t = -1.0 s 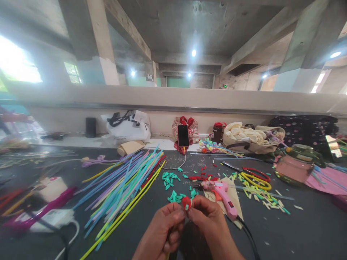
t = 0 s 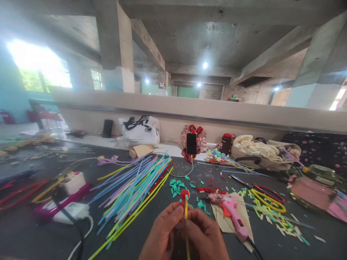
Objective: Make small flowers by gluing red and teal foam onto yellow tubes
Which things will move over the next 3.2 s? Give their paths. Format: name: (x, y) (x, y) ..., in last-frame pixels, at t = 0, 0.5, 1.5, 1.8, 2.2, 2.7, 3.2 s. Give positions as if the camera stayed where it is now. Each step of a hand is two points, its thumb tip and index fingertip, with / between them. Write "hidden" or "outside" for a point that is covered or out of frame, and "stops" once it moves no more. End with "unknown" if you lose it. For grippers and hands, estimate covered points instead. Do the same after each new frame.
red flower on yellow stem: (186, 212) (191, 215) (189, 218) (190, 224) (204, 235) (224, 237) (225, 240)
pink hot glue gun: (231, 208) (231, 208) (231, 208) (231, 208) (231, 208) (233, 205) (248, 191)
right hand: (183, 219)/(182, 225) (191, 225)/(191, 235) (188, 229)/(189, 240) (199, 230)/(193, 229) (247, 216)/(247, 220) (232, 212)/(238, 219) (247, 196)/(251, 205)

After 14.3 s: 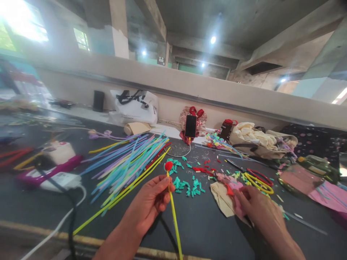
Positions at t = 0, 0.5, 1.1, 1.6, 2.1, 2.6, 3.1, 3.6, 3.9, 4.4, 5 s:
red flower on yellow stem: (172, 198) (165, 198) (168, 199) (171, 201) (171, 201) (173, 206) (176, 209) stops
small teal foam piece: hidden hidden hidden hidden (176, 188) (191, 178) (187, 184) (184, 189) (185, 190) stops
left hand: (172, 180)/(171, 182) (166, 180)/(167, 182) (170, 182)/(170, 186) (174, 183)/(173, 194) (175, 185)/(176, 196) (180, 191)/(180, 200) (182, 196)/(183, 208) (182, 199)/(183, 209) stops
right hand: (237, 192)/(239, 195) (190, 181)/(185, 184) (185, 180)/(183, 182) (181, 189)/(180, 194) (180, 189)/(180, 193) (195, 181)/(193, 185) (192, 180)/(190, 185) (188, 183)/(187, 191) (189, 185)/(188, 192) (188, 188)/(187, 193) (187, 186)/(189, 196)

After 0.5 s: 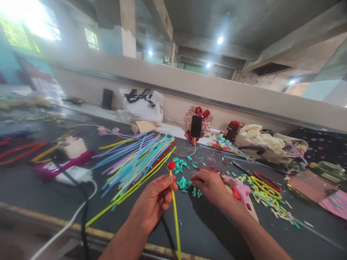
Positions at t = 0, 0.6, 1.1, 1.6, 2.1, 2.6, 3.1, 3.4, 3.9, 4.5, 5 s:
red flower on yellow stem: (173, 196) (176, 198) (179, 199) (179, 200) (181, 204) (184, 208) stops
small teal foam piece: hidden hidden hidden (184, 187) (199, 178) (195, 184) (193, 188) (193, 190) (192, 191) (192, 192) (191, 189)
left hand: (175, 179)/(175, 181) (178, 181)/(178, 185) (182, 182)/(181, 193) (183, 184)/(184, 195) (187, 190)/(188, 199) (189, 195)/(191, 207) (190, 198)/(191, 208) (190, 198)/(191, 208) (191, 197)/(190, 210) (191, 198)/(190, 209) (189, 196)/(189, 206)
right hand: (197, 181)/(191, 183) (192, 180)/(189, 182) (188, 188)/(187, 194) (188, 188)/(187, 192) (203, 181)/(201, 185) (201, 180)/(198, 185) (196, 183)/(196, 191) (197, 185)/(196, 192) (196, 188)/(195, 193) (195, 186)/(197, 196) (198, 180)/(194, 186)

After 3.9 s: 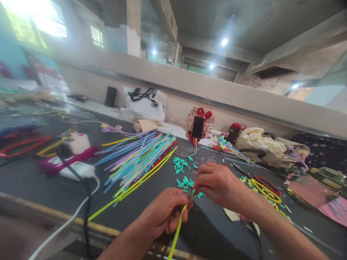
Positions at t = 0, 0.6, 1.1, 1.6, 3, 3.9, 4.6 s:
red flower on yellow stem: (184, 208) (184, 208) (184, 205) (187, 198) (186, 192) (189, 195) (191, 201)
left hand: (192, 197)/(191, 209) (192, 198)/(190, 209) (190, 196)/(190, 206) (190, 188)/(188, 201) (190, 191)/(189, 196) (191, 194)/(189, 197) (196, 200)/(191, 210)
right hand: (197, 188)/(196, 193) (196, 186)/(198, 196) (199, 181)/(195, 186) (197, 192)/(199, 180) (188, 194)/(187, 188) (189, 198)/(188, 187) (206, 201)/(203, 176)

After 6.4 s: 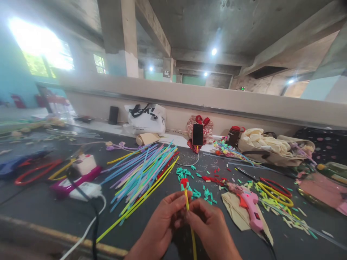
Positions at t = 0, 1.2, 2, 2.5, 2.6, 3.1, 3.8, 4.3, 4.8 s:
red flower on yellow stem: (188, 204) (189, 209) (191, 206) (191, 210) (191, 210) (196, 217) (201, 211) (194, 213) (174, 214)
left hand: (187, 198)/(190, 197) (188, 204)/(190, 204) (192, 208)/(194, 211) (194, 207)/(193, 211) (194, 208)/(193, 211) (199, 215)/(199, 222) (199, 216)/(205, 221) (197, 213)/(198, 218) (180, 199)/(178, 204)
right hand: (185, 213)/(185, 222) (192, 225)/(192, 233) (195, 220)/(195, 232) (192, 219)/(192, 231) (193, 219)/(192, 232) (206, 213)/(201, 208) (204, 211)/(202, 207) (212, 206)/(209, 190) (208, 201)/(205, 206)

